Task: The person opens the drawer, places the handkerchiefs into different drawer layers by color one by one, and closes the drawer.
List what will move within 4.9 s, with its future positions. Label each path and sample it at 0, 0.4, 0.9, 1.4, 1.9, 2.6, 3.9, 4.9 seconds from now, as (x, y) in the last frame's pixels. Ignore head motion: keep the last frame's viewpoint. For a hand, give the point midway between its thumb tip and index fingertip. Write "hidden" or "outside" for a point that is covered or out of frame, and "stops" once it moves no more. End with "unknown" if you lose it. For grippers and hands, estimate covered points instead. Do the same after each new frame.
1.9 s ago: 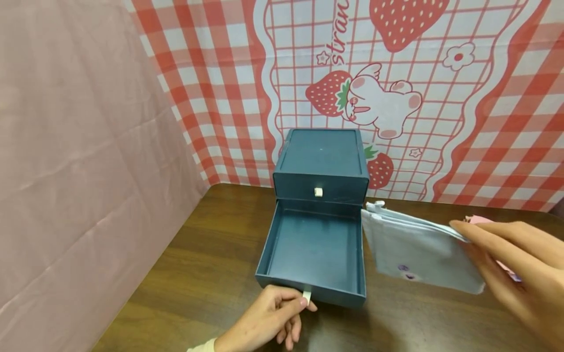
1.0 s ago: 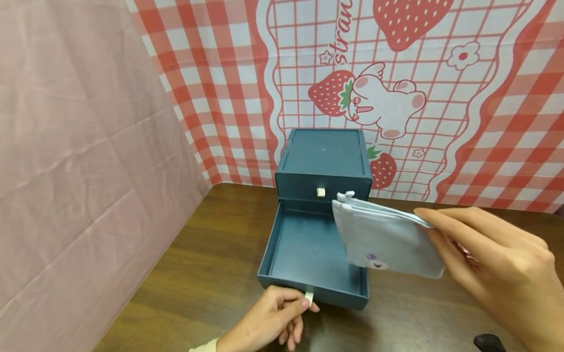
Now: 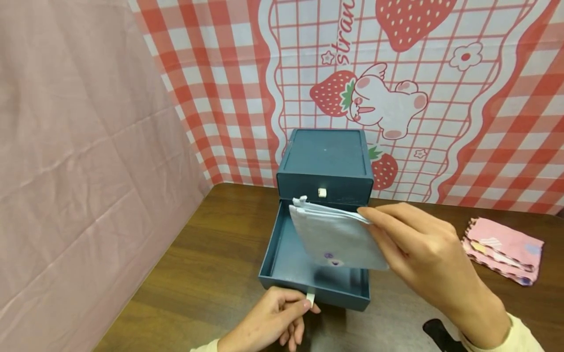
light blue folded handkerchief: (338, 237) (324, 238) (317, 236) (314, 247) (321, 246) (324, 252) (318, 247) (316, 247)
teal drawer with white tab: (315, 269) (314, 276) (315, 276) (314, 280) (314, 282) (316, 292) stops
right hand: (366, 218) (349, 220) (341, 219) (335, 229) (340, 225) (342, 225) (333, 215) (330, 249)

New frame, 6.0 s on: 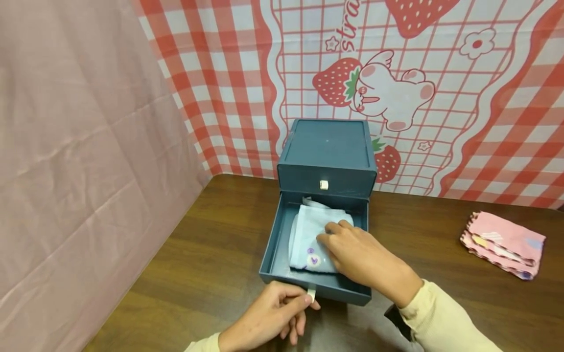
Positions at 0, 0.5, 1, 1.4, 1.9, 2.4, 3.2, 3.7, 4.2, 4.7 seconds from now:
left hand: (320, 303) (322, 303) (322, 304) (322, 304) (323, 304) (323, 303) (322, 299) (321, 294) (323, 293) (324, 290)
right hand: (329, 246) (330, 246) (344, 246) (365, 243) (386, 243) (396, 236) (417, 225) (436, 218) (461, 213) (483, 212)

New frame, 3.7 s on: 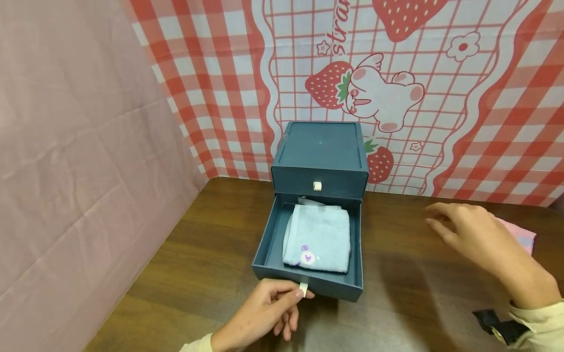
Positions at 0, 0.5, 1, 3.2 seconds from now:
teal drawer with white tab: (308, 277) (310, 275) (311, 272) (314, 237)
left hand: (315, 294) (317, 293) (318, 290) (321, 251)
right hand: (427, 216) (452, 211) (473, 211) unknown

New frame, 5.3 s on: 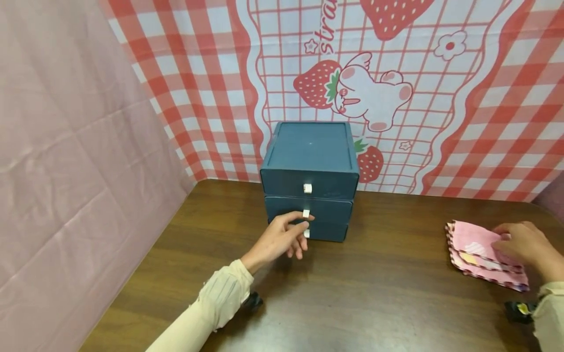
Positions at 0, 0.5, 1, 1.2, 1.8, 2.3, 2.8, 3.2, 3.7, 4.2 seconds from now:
left hand: (317, 220) (310, 231) (312, 235) (312, 238) (315, 236) (317, 233) (312, 247) (316, 250) (317, 251) (315, 255)

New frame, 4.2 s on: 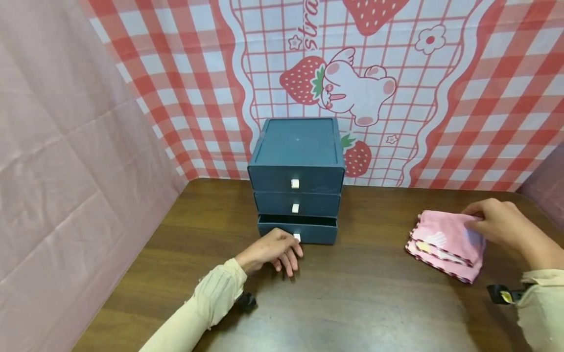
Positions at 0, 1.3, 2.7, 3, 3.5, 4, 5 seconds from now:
pink folded handkerchief: (447, 244) (442, 240) (442, 236) (441, 236) (441, 235) (439, 231) (423, 229)
teal drawer with white tab: (298, 230) (298, 238) (297, 245) (297, 245) (296, 246) (297, 248) (294, 260)
left hand: (305, 250) (305, 266) (305, 281) (307, 279) (304, 286) (303, 287) (298, 312)
right hand: (466, 220) (457, 214) (456, 211) (453, 212) (455, 210) (453, 208) (440, 205)

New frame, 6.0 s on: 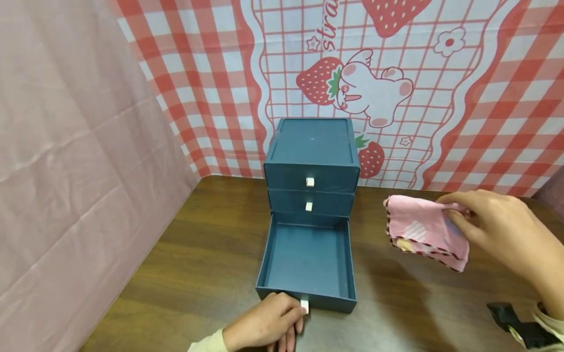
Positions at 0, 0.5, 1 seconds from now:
pink folded handkerchief: (427, 231) (398, 235) (379, 240)
right hand: (449, 210) (414, 213) (400, 223)

